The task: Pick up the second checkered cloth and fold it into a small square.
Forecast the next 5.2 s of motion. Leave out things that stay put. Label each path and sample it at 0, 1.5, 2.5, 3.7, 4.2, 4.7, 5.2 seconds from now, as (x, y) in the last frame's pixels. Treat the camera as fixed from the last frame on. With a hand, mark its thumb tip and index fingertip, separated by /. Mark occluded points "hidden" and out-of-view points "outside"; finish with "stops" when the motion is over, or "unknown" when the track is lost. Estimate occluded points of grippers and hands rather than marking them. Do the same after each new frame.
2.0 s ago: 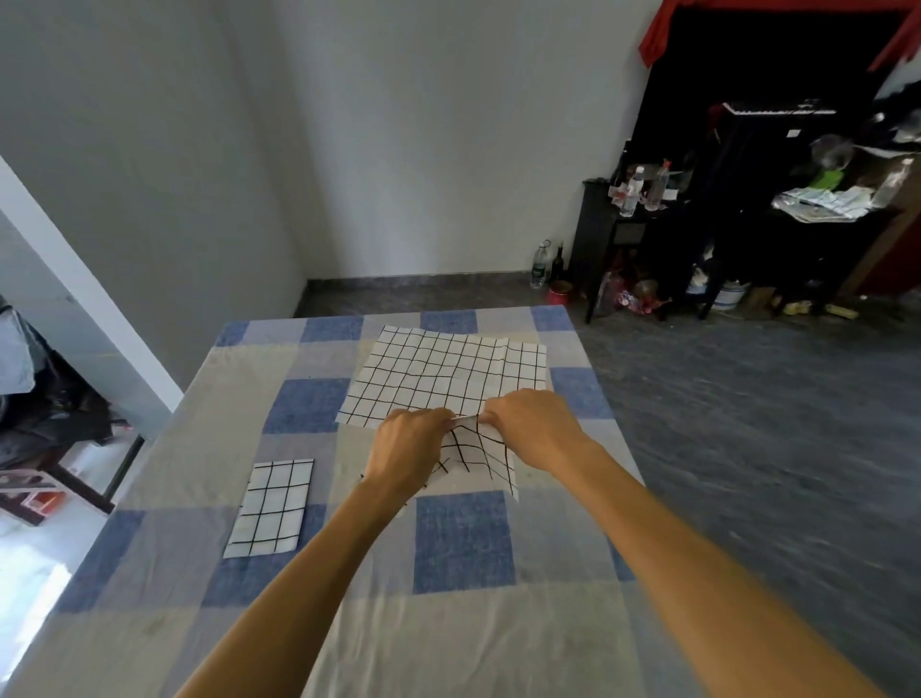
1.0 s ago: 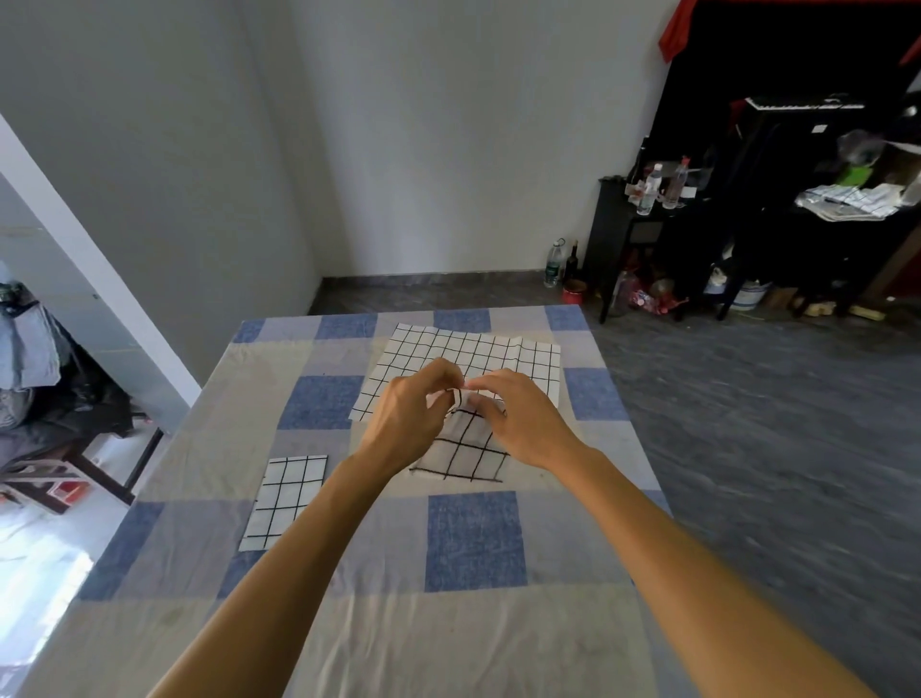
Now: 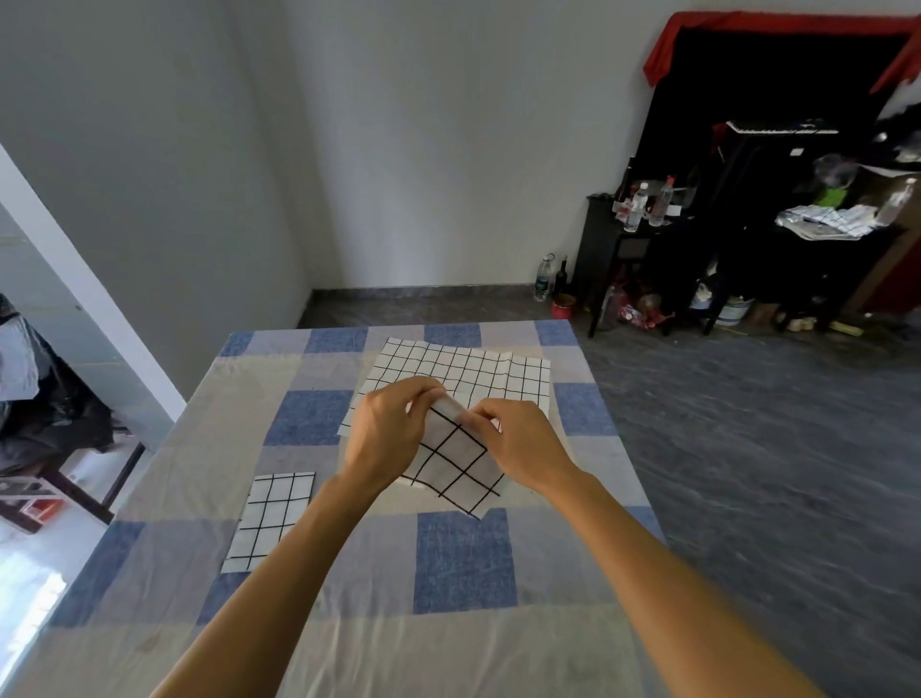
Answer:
white checkered cloth: (453, 458) (462, 454) (444, 397) (460, 483) (409, 526) (241, 558) (187, 568)
left hand: (433, 389)/(440, 387) (454, 383)/(461, 377) (409, 412)/(420, 407) (418, 452)/(429, 442) (346, 483)/(362, 487) (180, 507)/(197, 494) (118, 499)/(130, 506)
right hand: (460, 407)/(467, 431) (476, 373)/(469, 377) (487, 397)/(481, 408) (510, 424)/(485, 431) (415, 476)/(417, 437) (286, 477)/(270, 468) (254, 472)/(236, 480)

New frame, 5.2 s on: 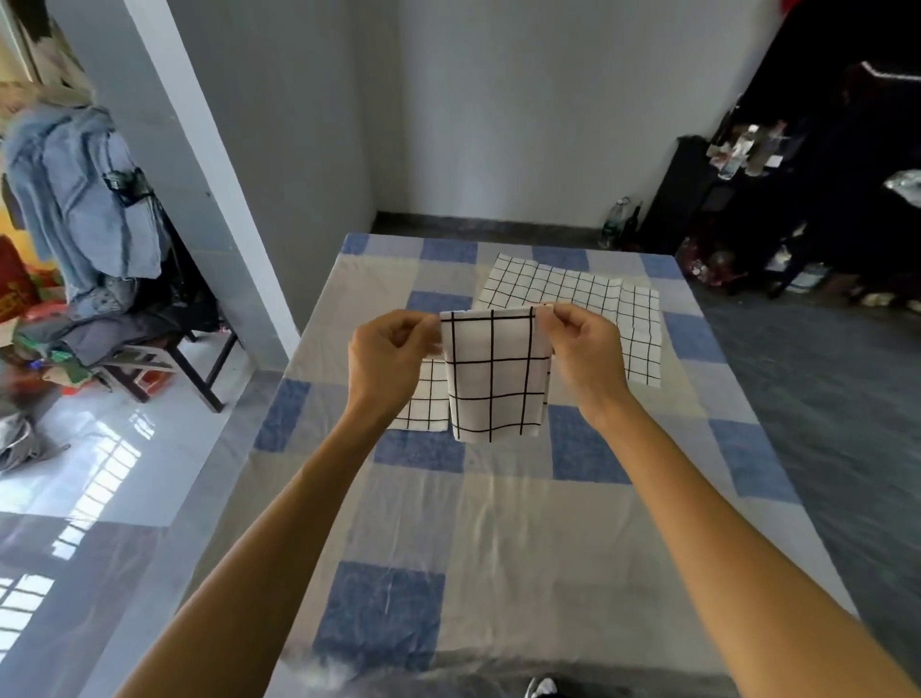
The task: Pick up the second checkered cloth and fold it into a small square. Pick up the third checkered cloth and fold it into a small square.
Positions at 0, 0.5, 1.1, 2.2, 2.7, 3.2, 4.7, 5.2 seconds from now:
white checkered cloth: (495, 374) (529, 380) (496, 359) (507, 394) (498, 397) (503, 404) stops
white checkered cloth: (576, 295) (576, 295) (576, 295) (576, 295) (576, 295) (576, 295) (579, 291) (525, 293)
left hand: (434, 316)/(442, 323) (499, 331)/(491, 361) (481, 339)/(485, 350) (483, 411)/(491, 417) (485, 403)/(474, 403) (511, 396)/(499, 384) (551, 322)/(556, 314) (587, 305)/(598, 292)
right hand: (542, 308)/(526, 314) (567, 318)/(556, 327) (493, 294)/(491, 306) (494, 342)/(497, 352) (497, 370)/(497, 360) (517, 369)/(517, 362) (613, 363)/(616, 340) (611, 300)/(612, 293)

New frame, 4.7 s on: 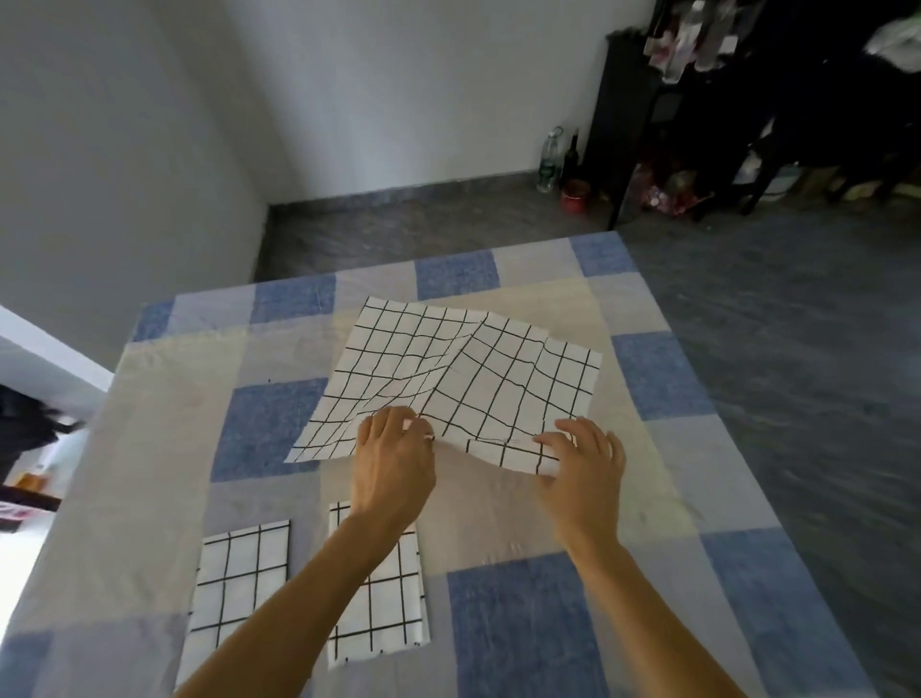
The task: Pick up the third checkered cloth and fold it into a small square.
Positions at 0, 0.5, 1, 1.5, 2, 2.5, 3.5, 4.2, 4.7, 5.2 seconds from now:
white checkered cloth: (458, 386) (312, 494) (286, 697) outside hidden hidden outside outside outside outside
left hand: (423, 448)/(429, 432) (426, 519)/(434, 506) outside unknown
right hand: (540, 484)/(538, 448) (475, 496)/(470, 489) outside unknown

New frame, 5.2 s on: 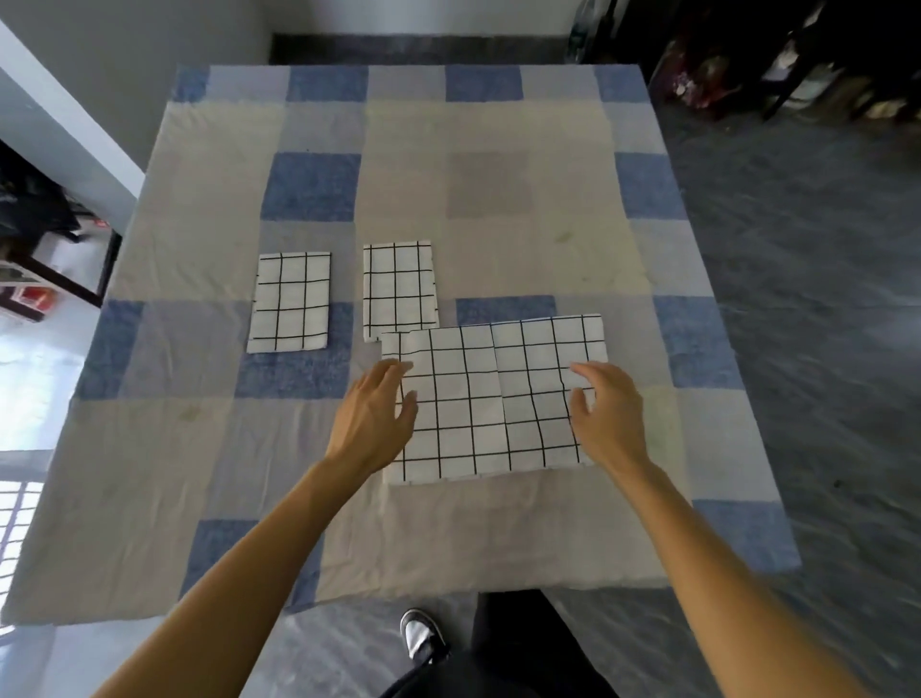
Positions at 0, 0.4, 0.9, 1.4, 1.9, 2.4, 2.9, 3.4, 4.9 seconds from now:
left hand: (412, 392)/(408, 365) (398, 338)/(387, 321) (393, 334)/(392, 335) (387, 332)/(391, 324) (460, 360)/(447, 326) (469, 364)/(453, 325) (453, 362)/(429, 327) (469, 366)/(448, 326) (486, 336)/(473, 309)
right hand: (578, 389)/(573, 368) (461, 349)/(458, 326) (451, 353)/(456, 322) (450, 353)/(458, 322) (465, 358)/(468, 327) (526, 347)/(536, 317) (530, 352)/(538, 322) (455, 357)/(461, 330) (544, 341)/(551, 304)

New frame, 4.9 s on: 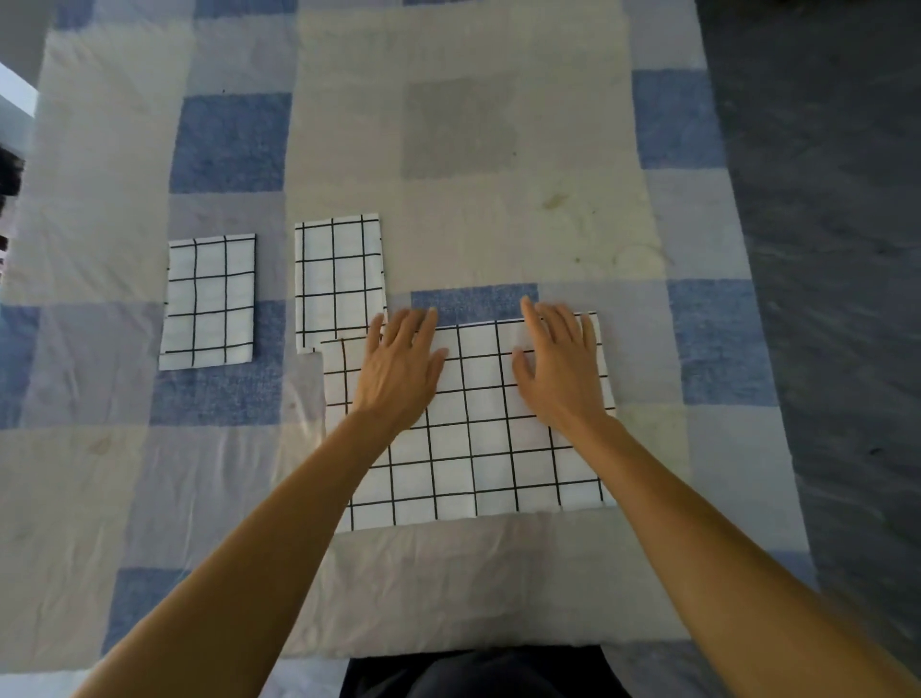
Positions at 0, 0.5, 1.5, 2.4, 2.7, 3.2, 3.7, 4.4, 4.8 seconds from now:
white checkered cloth: (469, 422) (467, 420) (383, 498) (554, 548) (571, 440) (649, 417) (623, 390) (464, 317) (440, 250)
left hand: (444, 346)/(429, 308) (462, 334)/(449, 331) (403, 367)/(412, 375) (472, 300)/(476, 268) (425, 226)/(438, 195) (449, 203)/(454, 241) (414, 109)/(407, 137) (246, 30)/(296, 55) outside/(299, 5)
right hand: (520, 348)/(530, 299) (517, 356)/(525, 309) (449, 419)/(463, 363) (520, 337)/(561, 380) (609, 294)/(649, 320) (668, 229)/(673, 267) outside/(858, 170) outside/(674, 3) (651, 15)/(627, 44)

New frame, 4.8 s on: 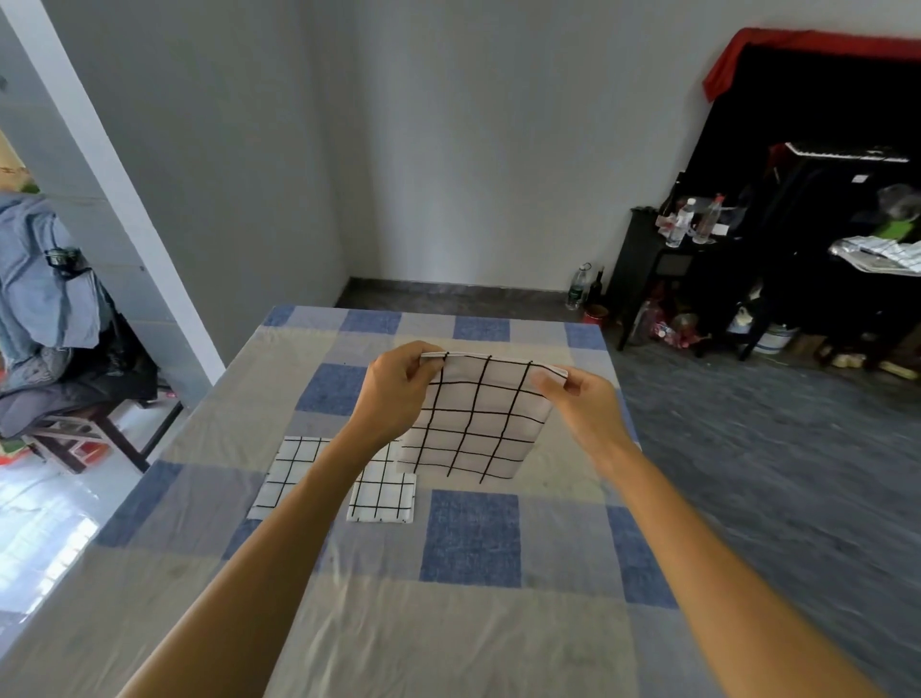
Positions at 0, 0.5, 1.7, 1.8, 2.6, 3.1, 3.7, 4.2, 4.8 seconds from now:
white checkered cloth: (475, 416) (488, 420) (509, 438) (509, 444) (491, 443) (483, 427) (474, 421) (473, 419) (502, 437)
left hand: (437, 355)/(447, 361) (437, 352)/(445, 350) (519, 367)/(515, 350) (521, 367)/(522, 357) (506, 367)/(506, 367) (470, 336)/(474, 344) (454, 326)/(456, 332) (466, 339)/(467, 345) (499, 357)/(500, 361)
right hand: (532, 374)/(529, 378) (541, 350)/(543, 376) (507, 369)/(503, 376) (507, 376)/(500, 375) (492, 377)/(489, 378) (504, 390)/(529, 420) (529, 417)/(541, 439) (550, 446)/(561, 465) (496, 363)/(488, 372)

